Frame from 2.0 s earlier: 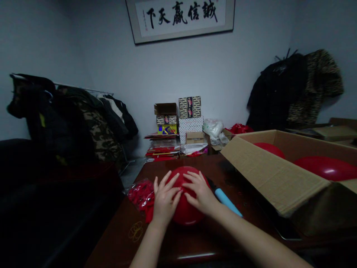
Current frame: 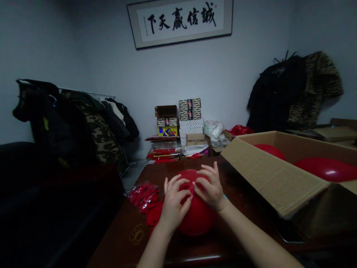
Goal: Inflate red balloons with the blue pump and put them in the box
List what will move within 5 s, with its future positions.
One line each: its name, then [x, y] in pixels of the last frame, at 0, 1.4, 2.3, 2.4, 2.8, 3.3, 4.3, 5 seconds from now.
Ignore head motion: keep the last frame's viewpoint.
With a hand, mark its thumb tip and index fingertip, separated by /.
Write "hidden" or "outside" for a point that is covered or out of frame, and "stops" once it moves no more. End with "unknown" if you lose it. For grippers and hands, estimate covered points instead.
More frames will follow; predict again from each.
large inflated red balloon: [194, 203] [188, 197] [186, 204] [184, 199] [199, 177] [203, 171] [196, 199] [201, 209]
left hand: [188, 196]/[193, 196] [185, 188]/[189, 188] [184, 187]/[188, 187] [184, 187]/[188, 188] [187, 189]/[190, 189] stops
right hand: [197, 185]/[195, 183] [190, 186]/[189, 178] [190, 189]/[188, 188] [191, 189]/[188, 189] [194, 190]/[191, 191] [197, 189]/[194, 188] [199, 190]/[200, 192] [202, 192]/[204, 192]

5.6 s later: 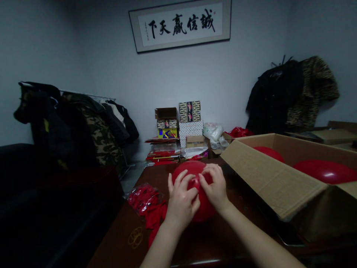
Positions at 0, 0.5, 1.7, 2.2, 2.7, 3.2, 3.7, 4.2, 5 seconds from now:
large inflated red balloon: [195, 190] [186, 176] [202, 181] [188, 199] [191, 176] [188, 198] [197, 212] [191, 205] [222, 155]
left hand: [197, 195]/[200, 195] [195, 195]/[196, 195] [188, 194]/[192, 195] [189, 192]/[189, 190] [186, 190]/[189, 191] [182, 188]/[184, 191] [189, 194]/[190, 189] [191, 193]/[195, 191] [217, 184]/[215, 180]
right hand: [202, 176]/[203, 177] [200, 178]/[198, 182] [196, 195]/[190, 187] [194, 191]/[191, 189] [193, 190]/[189, 190] [195, 190]/[194, 190] [194, 191]/[191, 190] [198, 194]/[194, 192] [222, 181]/[217, 180]

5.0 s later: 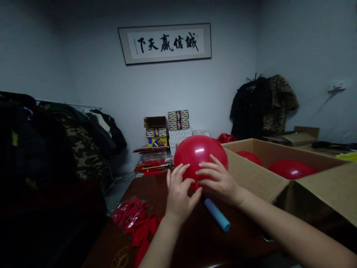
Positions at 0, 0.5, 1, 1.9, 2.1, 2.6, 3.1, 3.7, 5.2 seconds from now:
large inflated red balloon: [201, 162] [234, 141] [252, 143] [267, 142] [272, 145] [264, 147] [266, 150] stops
small limp red balloon: hidden hidden hidden hidden hidden hidden hidden [148, 246] [172, 237]
left hand: [199, 188]/[197, 185] [237, 168]/[239, 169] [259, 170]/[260, 171] [271, 163]/[274, 145] [269, 164]/[271, 149] [261, 171]/[258, 157] [247, 178]/[245, 164] [208, 213]/[207, 197] [167, 234]/[173, 232]
right hand: [203, 185]/[199, 185] [242, 164]/[243, 142] [265, 166]/[260, 146] [276, 150]/[273, 135] [278, 153]/[273, 140] [278, 157]/[273, 147] [258, 167]/[253, 156] unknown

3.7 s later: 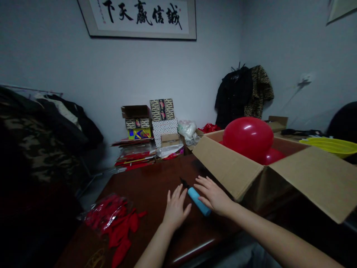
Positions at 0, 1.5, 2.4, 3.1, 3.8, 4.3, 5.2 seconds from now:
small limp red balloon: [120, 252] [150, 235] [164, 215] [163, 215] [162, 216] [154, 206] [150, 201]
blue balloon pump: [197, 199] [197, 199] [197, 199] [197, 199] [197, 198] [186, 210] [178, 222]
left hand: [189, 204]/[188, 189] [145, 233]/[152, 230] [156, 225]/[158, 214] [167, 222]/[174, 225] [166, 223]/[170, 220] [154, 206]/[156, 203] [151, 199]/[154, 197]

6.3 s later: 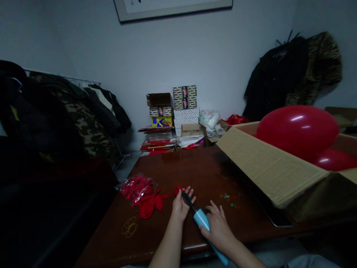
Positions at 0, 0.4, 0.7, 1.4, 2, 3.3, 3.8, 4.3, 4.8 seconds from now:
small limp red balloon: [178, 191] [181, 189] [180, 181] [181, 181] stops
blue balloon pump: [205, 226] [209, 230] [217, 239] [209, 227] [208, 232] [202, 224] [220, 249] [201, 221] [205, 231]
left hand: [182, 190]/[184, 190] [186, 187]/[187, 190] [182, 182]/[183, 183] [188, 189]/[188, 191] stops
right hand: [202, 227]/[205, 220] [207, 233]/[209, 225] [217, 247]/[218, 235] [207, 226]/[210, 216] [208, 237]/[212, 229] [202, 226]/[206, 217] [220, 260]/[224, 250] [201, 221]/[204, 213] [206, 235]/[210, 228]

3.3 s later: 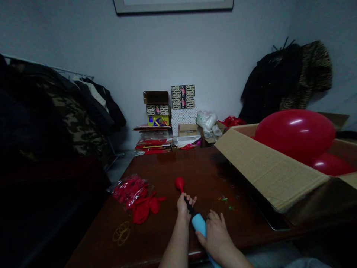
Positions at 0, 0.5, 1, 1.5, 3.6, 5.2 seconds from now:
blue balloon pump: [201, 230] [219, 256] [200, 227] [204, 237] hidden hidden
right hand: [200, 232]/[204, 222] outside/[223, 256] [199, 226]/[203, 217] [205, 241]/[209, 233] unknown

